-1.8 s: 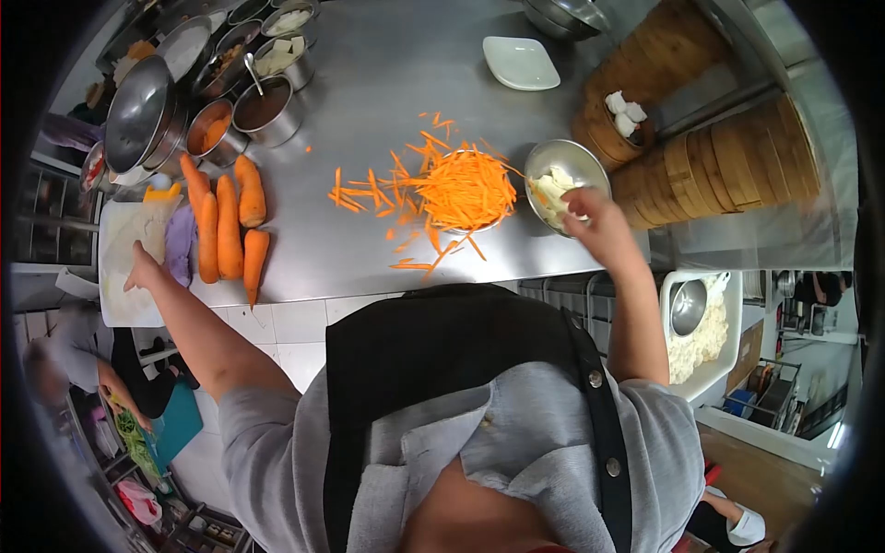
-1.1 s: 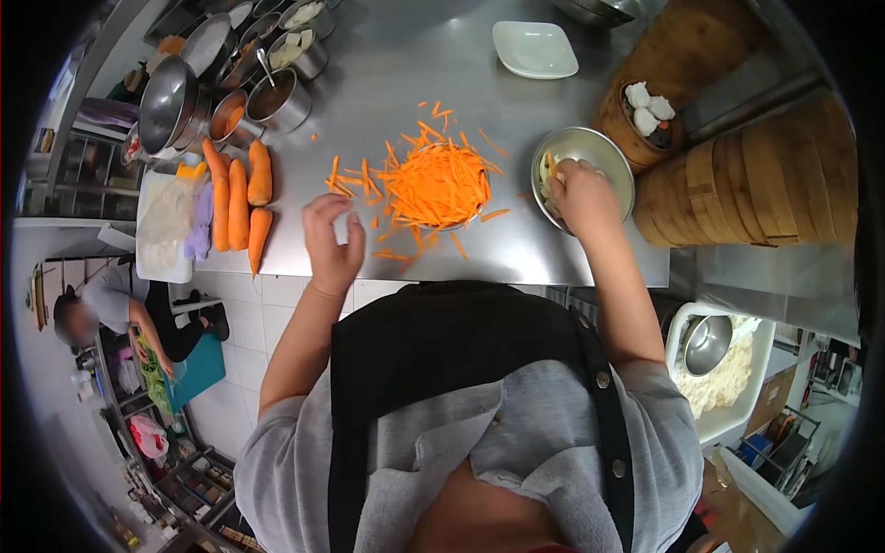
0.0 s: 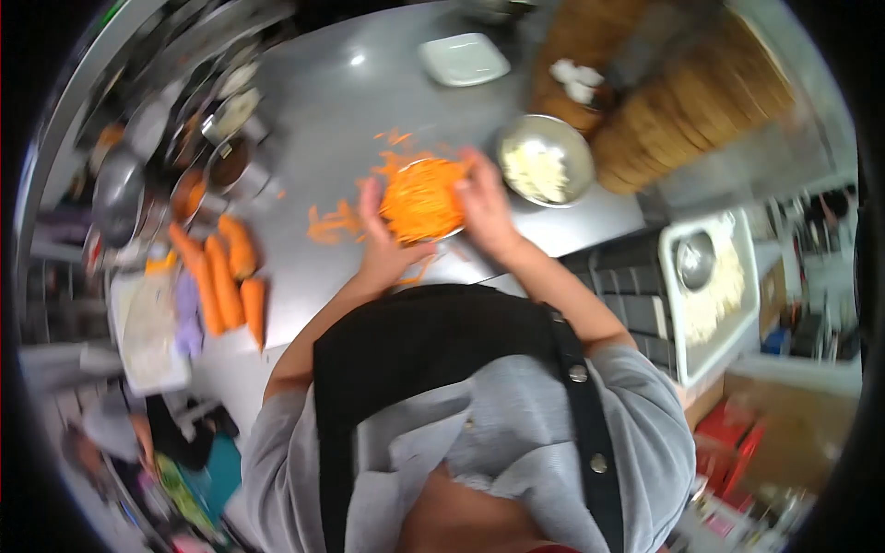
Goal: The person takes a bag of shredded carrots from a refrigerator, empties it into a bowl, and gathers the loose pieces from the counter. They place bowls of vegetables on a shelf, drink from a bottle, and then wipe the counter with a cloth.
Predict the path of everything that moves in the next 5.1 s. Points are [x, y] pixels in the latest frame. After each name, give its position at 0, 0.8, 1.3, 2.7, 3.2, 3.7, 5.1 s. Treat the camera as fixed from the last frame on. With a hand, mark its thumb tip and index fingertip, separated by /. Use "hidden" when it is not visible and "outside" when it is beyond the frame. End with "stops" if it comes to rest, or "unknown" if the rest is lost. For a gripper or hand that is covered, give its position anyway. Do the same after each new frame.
steel cup of shredded carrots: [423, 200] [414, 219] [414, 219] [414, 219] [414, 219] [414, 219] [264, 392]
left hand: [437, 250]/[369, 185] [429, 209]/[410, 159] [392, 166]/[389, 132] [365, 211]/[365, 194] [420, 225]/[415, 219] [366, 205]/[363, 202] [271, 417]/[263, 395]
right hand: [457, 185]/[466, 152] [431, 193]/[425, 157] [442, 170]/[434, 155] [421, 167]/[417, 156] [414, 188]/[404, 170] [479, 133]/[461, 127] [352, 163]/[359, 128]

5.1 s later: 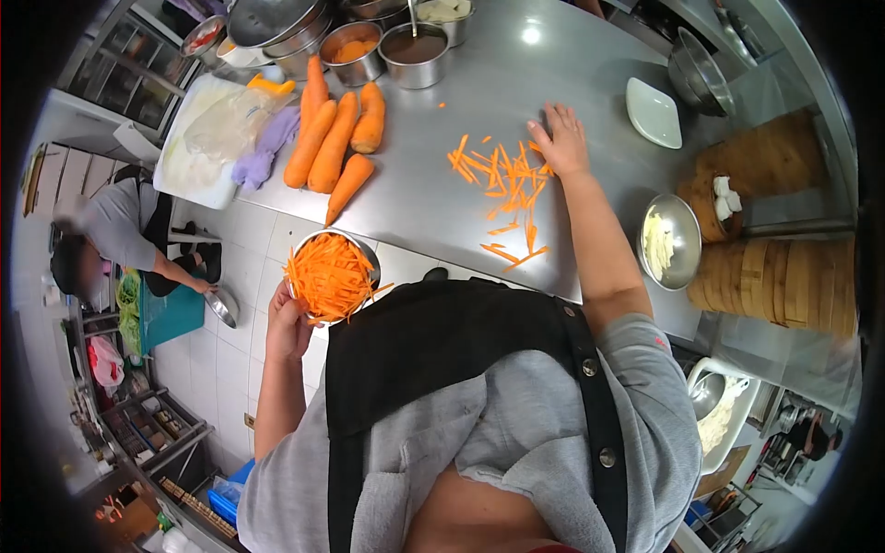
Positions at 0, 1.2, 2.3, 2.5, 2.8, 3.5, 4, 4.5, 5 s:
steel cup of shredded carrots: [333, 275] [447, 224] [534, 150] [473, 188] [398, 309] [461, 310] [457, 315] [440, 333] [379, 355]
loose carrot shreds: [506, 177] [526, 236] [532, 237] [526, 235] [522, 237] [480, 232] [467, 229] [470, 232] [494, 216]
left hand: [304, 298]/[309, 272] [372, 224]/[373, 217] [447, 152]/[449, 146] [371, 201]/[378, 168] [347, 322]/[346, 299] [436, 281]/[432, 275] [439, 278]/[444, 273] [420, 301]/[418, 295] [342, 318]/[348, 305]
right hand: [527, 127]/[548, 104] [512, 214]/[496, 194] [579, 175]/[596, 156] [549, 223]/[565, 185] [525, 278]/[539, 200] [475, 247]/[469, 211] [479, 242]/[461, 230] [481, 236]/[463, 222] [504, 224]/[494, 208]

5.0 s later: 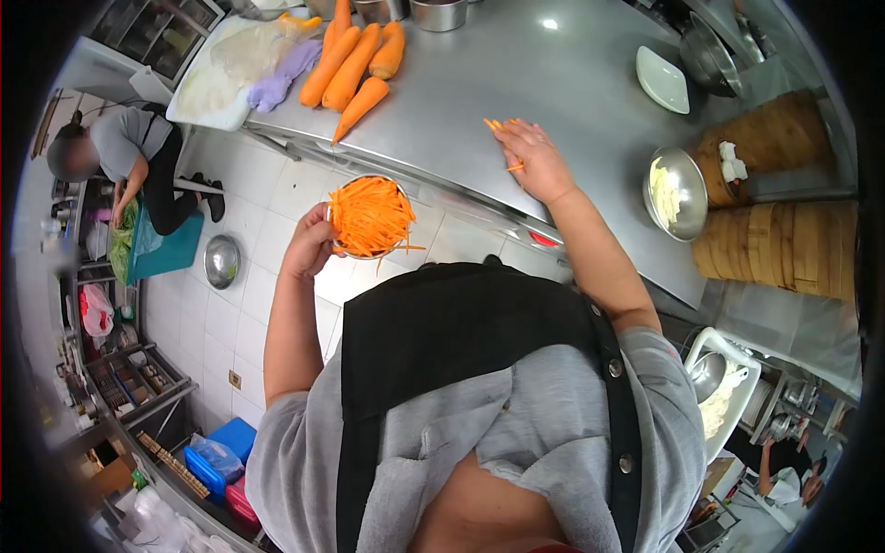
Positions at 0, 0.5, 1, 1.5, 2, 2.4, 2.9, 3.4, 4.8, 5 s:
steel cup of shredded carrots: [371, 217] [500, 109] [496, 97] stops
loose carrot shreds: [502, 140] [536, 160] [556, 175] [570, 156] [524, 60] [503, 67] hidden hidden [555, 146] [555, 146]
left hand: [337, 228]/[345, 216] [448, 113]/[446, 113] [523, 165]/[513, 144] [562, 137]/[568, 131] [515, 47]/[511, 37] [490, 45]/[490, 35] [444, 27]/[453, 22] [456, 54]/[455, 51] [447, 45]/[451, 25] [437, 101]/[445, 81]
right hand: [511, 150]/[502, 133] [541, 170]/[535, 150] [582, 151]/[581, 139] [595, 141]/[580, 136] [539, 32]/[530, 39] [530, 22]/[513, 29] [462, 56]/[463, 47] [463, 82]/[465, 60] [582, 68]/[571, 64] [574, 105]/[578, 101]

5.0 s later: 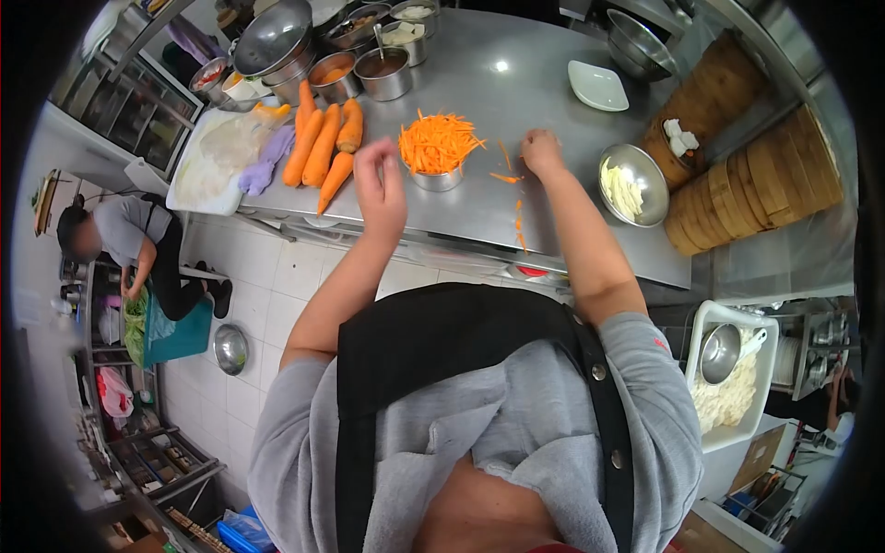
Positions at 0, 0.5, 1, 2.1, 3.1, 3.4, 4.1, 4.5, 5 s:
loose carrot shreds: [509, 177] [509, 177] [521, 239] [481, 264] [468, 264] [461, 258] [472, 270] [443, 286] [462, 143]
left hand: [389, 162]/[392, 144] [493, 243]/[513, 260] [505, 224]/[535, 245] [489, 244]/[514, 250] [473, 245]/[499, 249] [463, 242]/[476, 244] [485, 254]/[508, 261] [473, 263]/[472, 272] [473, 122]/[474, 136]
right hand: [519, 136]/[523, 131] [506, 184]/[509, 177] [507, 179]/[519, 166] [490, 178]/[513, 150] [530, 165]/[566, 155] [462, 214]/[476, 181] [487, 301]/[478, 277] [493, 263]/[494, 258] [506, 234]/[502, 227]

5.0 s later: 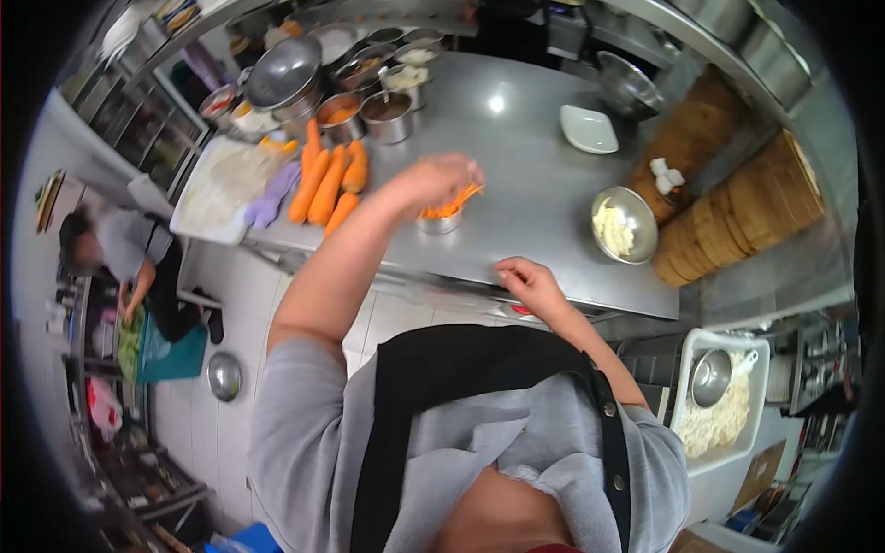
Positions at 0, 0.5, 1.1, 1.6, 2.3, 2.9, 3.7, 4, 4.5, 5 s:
steel cup of shredded carrots: [440, 210] [440, 210] [440, 210] [440, 210] [440, 210] [440, 210] [440, 210] [440, 210] [435, 194] [531, 184]
left hand: [473, 172]/[475, 185] [447, 149]/[451, 153] [438, 159]/[446, 140] [405, 169]/[406, 161] [424, 185]/[409, 157] [429, 195]/[428, 169] [427, 174]/[430, 154] [402, 159]/[401, 150] [420, 211]/[422, 181] [487, 206]/[508, 181]
right hand: [502, 276]/[498, 269] [521, 272]/[516, 265] [475, 221]/[472, 215] [484, 185]/[482, 172] [454, 179]/[465, 160] [434, 193]/[438, 170] [445, 171]/[440, 159] [483, 186]/[484, 181] [449, 223]/[463, 183] [509, 229]/[566, 172]

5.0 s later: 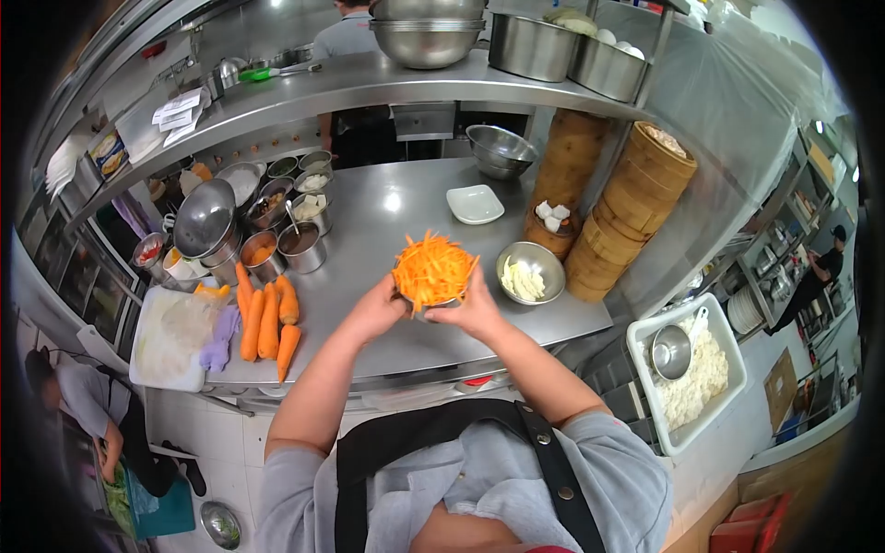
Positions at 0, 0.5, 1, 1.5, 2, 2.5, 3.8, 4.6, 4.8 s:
steel cup of shredded carrots: [433, 274] [547, 219] [630, 184] [660, 192] [676, 129] [603, 52] [507, 28] stops
steel container of white radish rounds: [532, 47] [532, 47] [532, 47] [539, 53] [547, 74] [476, 153] [447, 211] [483, 156] [527, 108]
left hand: [405, 303]/[415, 277] [510, 251]/[506, 209] [561, 75]/[557, 43] [564, 47]/[533, 20] [551, 56]/[520, 35] [460, 206]/[439, 165] [420, 259]/[407, 219] [462, 190]/[440, 135] [517, 98]/[473, 48]
right hand: [428, 316]/[458, 253] [541, 256]/[577, 195] [629, 220]/[640, 161] [669, 224]/[680, 170] [689, 144]/[697, 117] [617, 50]/[634, 45] [490, 33]/[534, 31] [510, 21]/[533, 34] [519, 76]/[527, 57]

